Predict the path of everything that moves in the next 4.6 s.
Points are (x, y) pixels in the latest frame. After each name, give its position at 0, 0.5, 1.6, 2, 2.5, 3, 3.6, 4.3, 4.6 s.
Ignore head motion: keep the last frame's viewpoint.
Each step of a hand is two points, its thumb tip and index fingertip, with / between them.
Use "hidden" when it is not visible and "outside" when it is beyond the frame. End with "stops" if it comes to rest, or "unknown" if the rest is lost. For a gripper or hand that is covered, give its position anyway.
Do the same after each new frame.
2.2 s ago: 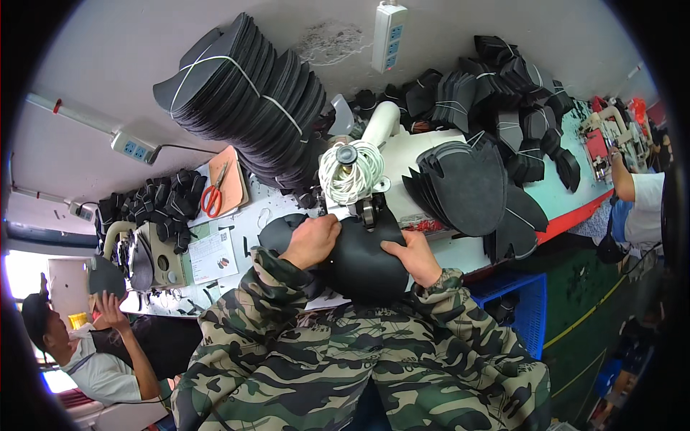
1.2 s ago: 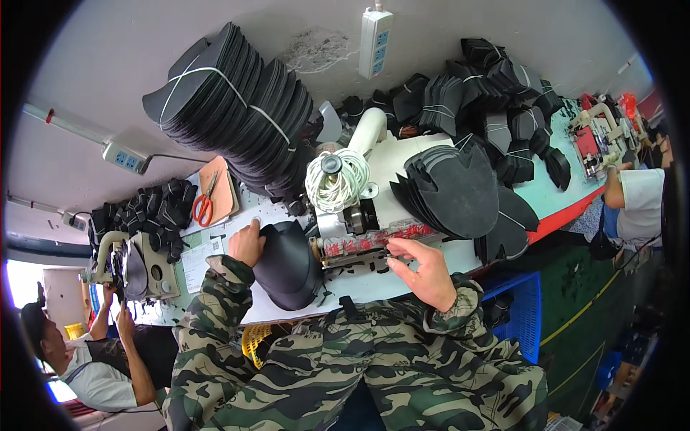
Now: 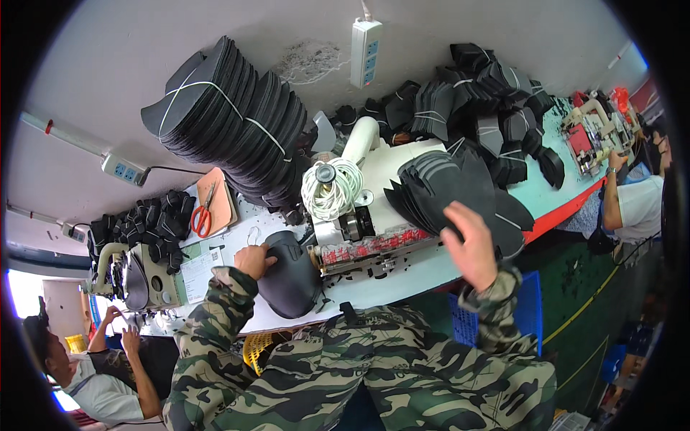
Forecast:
black leather piece: (289, 275) (358, 269) (460, 196) (460, 196) hidden hidden hidden hidden hidden
black leather piece: hidden hidden (312, 298) (361, 274) (470, 184) (459, 193) stops
black leather piece: hidden hidden hidden hidden (291, 276) (291, 276) (290, 276) (316, 314) (359, 270)
left hand: (273, 261)/(265, 254) (327, 256)/(326, 258) (317, 284)/(324, 277) (337, 231)/(332, 231) (277, 259)/(270, 252) (276, 261)/(269, 251) (276, 252)/(274, 247) (324, 301)/(321, 292) (333, 251)/(332, 252)
right hand: (450, 232)/(452, 208) (373, 277)/(365, 264) (382, 284)/(377, 264) (380, 270)/(374, 266) (472, 227)/(475, 203) (410, 256)/(419, 229) (382, 273)/(381, 257) (362, 304)/(352, 277) (375, 277)/(371, 272)

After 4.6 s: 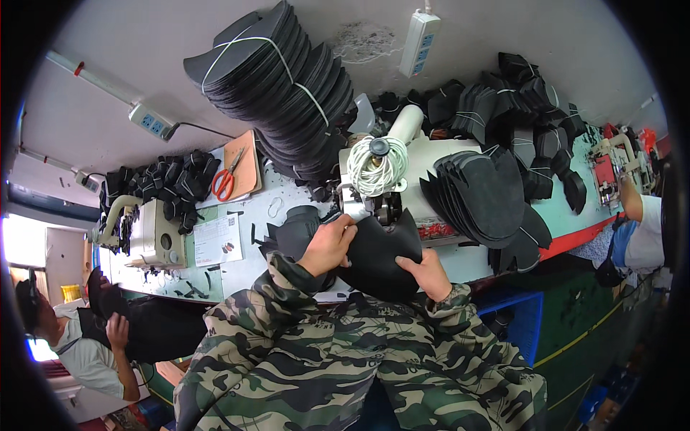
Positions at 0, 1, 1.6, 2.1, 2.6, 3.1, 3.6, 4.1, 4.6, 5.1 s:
black leather piece: (379, 256) (492, 197) (492, 197) (492, 197) (492, 197) (492, 197) hidden hidden hidden hidden
black leather piece: (293, 235) (307, 256) (380, 265) (372, 263) (375, 260) (398, 250) (489, 196) (489, 196) (489, 196) hidden
black leather piece: hidden hidden hidden hidden hidden hidden (316, 253) (379, 256) (381, 258) (505, 194)
left hand: (359, 233)/(356, 233) (295, 239)/(286, 229) (359, 247)/(360, 248) (365, 214)/(360, 214) (362, 211)/(359, 216) (339, 206)/(332, 208) (296, 233)/(291, 219) (353, 228)/(348, 234) (365, 211)/(363, 207) (315, 191)/(320, 191)
right hand: (395, 266)/(390, 260) (467, 241)/(473, 215) (397, 283)/(388, 258) (390, 270)/(382, 276) (384, 281)/(377, 290) (411, 276)/(405, 269) (460, 234)/(474, 207) (397, 262)/(392, 260) (378, 277)/(371, 279) (455, 223)/(470, 192)

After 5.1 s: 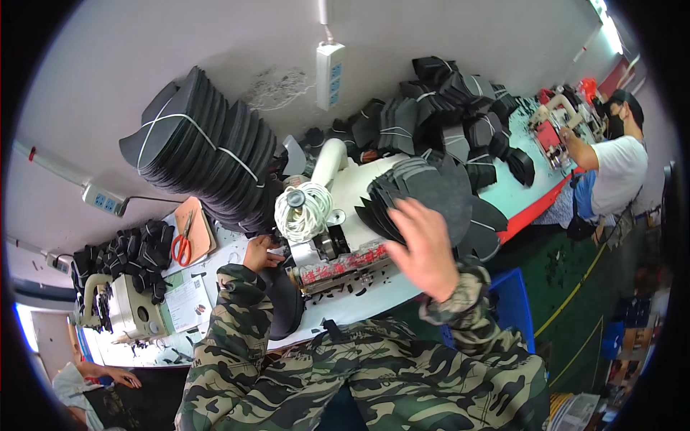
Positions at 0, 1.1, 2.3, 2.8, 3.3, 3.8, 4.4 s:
black leather piece: (282, 302) (279, 296) (330, 292) (339, 288) (437, 198) stops
left hand: (266, 238)/(271, 237) (265, 252)/(262, 245) (315, 252)/(311, 253) (302, 252)/(299, 260) (264, 241)/(268, 240) (272, 233)/(278, 235) (272, 230)/(280, 244)
right hand: (394, 242)/(400, 209) (412, 233)/(422, 202) (345, 302)/(340, 311) (347, 306)/(340, 302) (381, 250)/(388, 214) (285, 206)/(287, 194) (364, 285)/(367, 285)

